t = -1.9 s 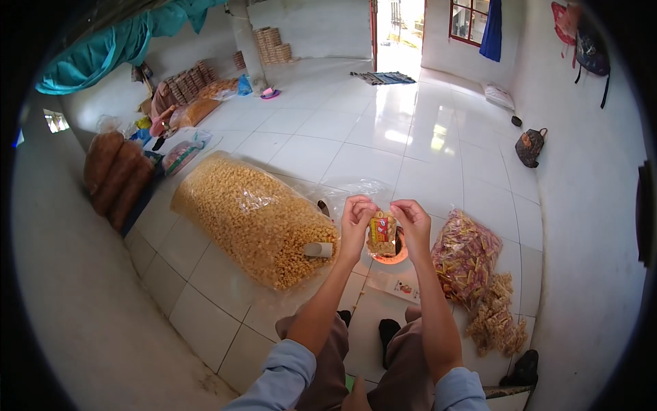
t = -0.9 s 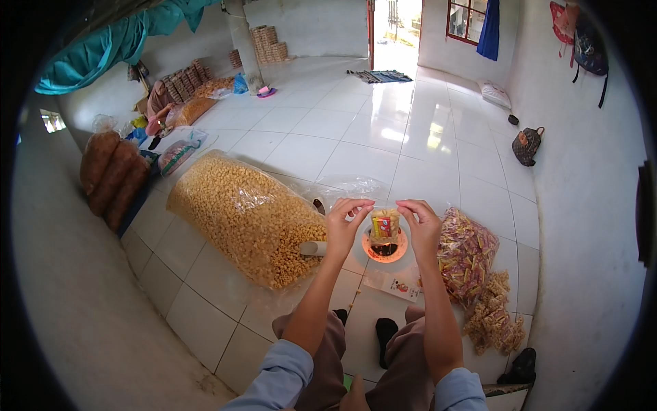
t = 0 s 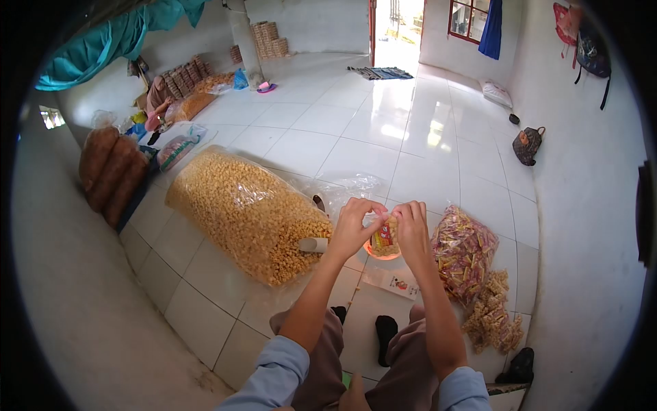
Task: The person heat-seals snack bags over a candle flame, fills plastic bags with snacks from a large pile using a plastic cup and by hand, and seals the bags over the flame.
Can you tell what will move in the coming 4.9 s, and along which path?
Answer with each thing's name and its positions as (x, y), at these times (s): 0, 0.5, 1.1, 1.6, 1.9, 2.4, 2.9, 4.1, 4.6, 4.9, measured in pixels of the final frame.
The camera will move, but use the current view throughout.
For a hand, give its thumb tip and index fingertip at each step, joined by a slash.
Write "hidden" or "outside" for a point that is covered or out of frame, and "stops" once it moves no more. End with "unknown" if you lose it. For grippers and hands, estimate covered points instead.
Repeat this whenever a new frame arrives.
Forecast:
small clear snack bag with red and yellow label: (385, 235) (384, 242) (393, 246) (387, 275) (389, 273) (389, 267) (390, 262) (395, 257) (392, 252) (390, 250)
left hand: (382, 217)/(381, 208) (380, 221)/(379, 217) (385, 223)/(385, 223) (380, 258)/(381, 258) (379, 259)/(378, 261) (378, 253)/(379, 256) (376, 251)/(377, 253) (381, 246)/(381, 249) (387, 257)/(387, 252) (384, 255)/(384, 251)
right hand: (399, 214)/(398, 213) (393, 222)/(391, 216) (404, 220)/(404, 220) (393, 256)/(391, 257) (392, 256)/(390, 259) (391, 250)/(389, 253) (390, 246)/(389, 250) (396, 241)/(395, 243) (395, 258)/(396, 252) (409, 248)/(410, 245)

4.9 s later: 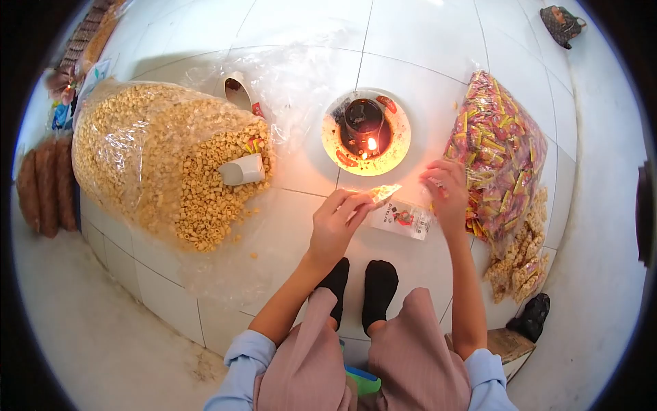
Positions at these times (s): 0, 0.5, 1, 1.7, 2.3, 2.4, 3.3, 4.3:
small clear snack bag with red and yellow label: (380, 194) (375, 207) (376, 198) (373, 185) (385, 189) (383, 190) (380, 193) (387, 194)
left hand: (369, 206)/(367, 199) (362, 181)/(363, 179) (354, 172)/(357, 171) (353, 162)/(355, 160) (368, 160)/(368, 158) (368, 160)/(368, 159) (375, 177)/(370, 172) (371, 163)/(372, 164)
right hand: (423, 179)/(426, 174) (391, 182)/(389, 178) (388, 167)/(385, 165) (392, 160)/(406, 144) (404, 163)/(422, 154) (404, 164)/(421, 156) (394, 176)/(393, 173) (405, 164)/(403, 165)

